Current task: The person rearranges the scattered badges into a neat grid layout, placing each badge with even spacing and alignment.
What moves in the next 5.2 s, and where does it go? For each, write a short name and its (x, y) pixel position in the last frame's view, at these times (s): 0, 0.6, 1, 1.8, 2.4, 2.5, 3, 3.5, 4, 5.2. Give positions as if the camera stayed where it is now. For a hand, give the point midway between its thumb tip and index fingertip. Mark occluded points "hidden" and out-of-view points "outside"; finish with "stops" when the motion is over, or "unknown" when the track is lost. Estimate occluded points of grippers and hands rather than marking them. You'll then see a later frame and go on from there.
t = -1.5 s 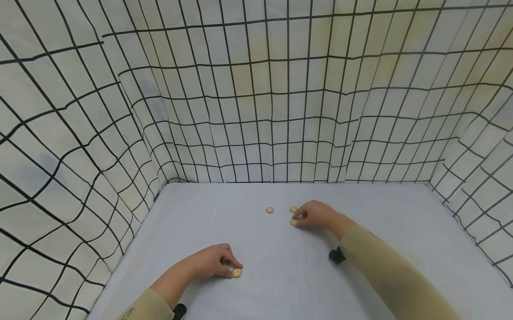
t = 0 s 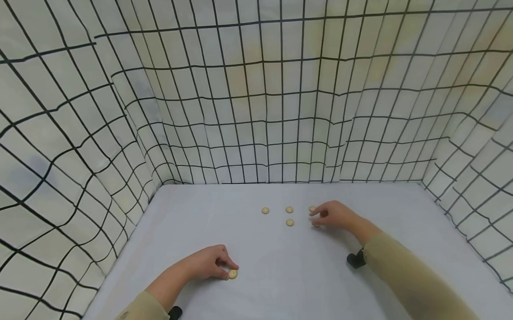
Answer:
small round cream badge: (232, 274) (232, 274) (232, 274) (232, 274) (232, 274) (233, 274) (233, 274) (236, 262) (253, 238) (264, 221)
left hand: (224, 272) (224, 272) (224, 272) (224, 272) (225, 274) (225, 274) (225, 275) (228, 261) (244, 238) (256, 220)

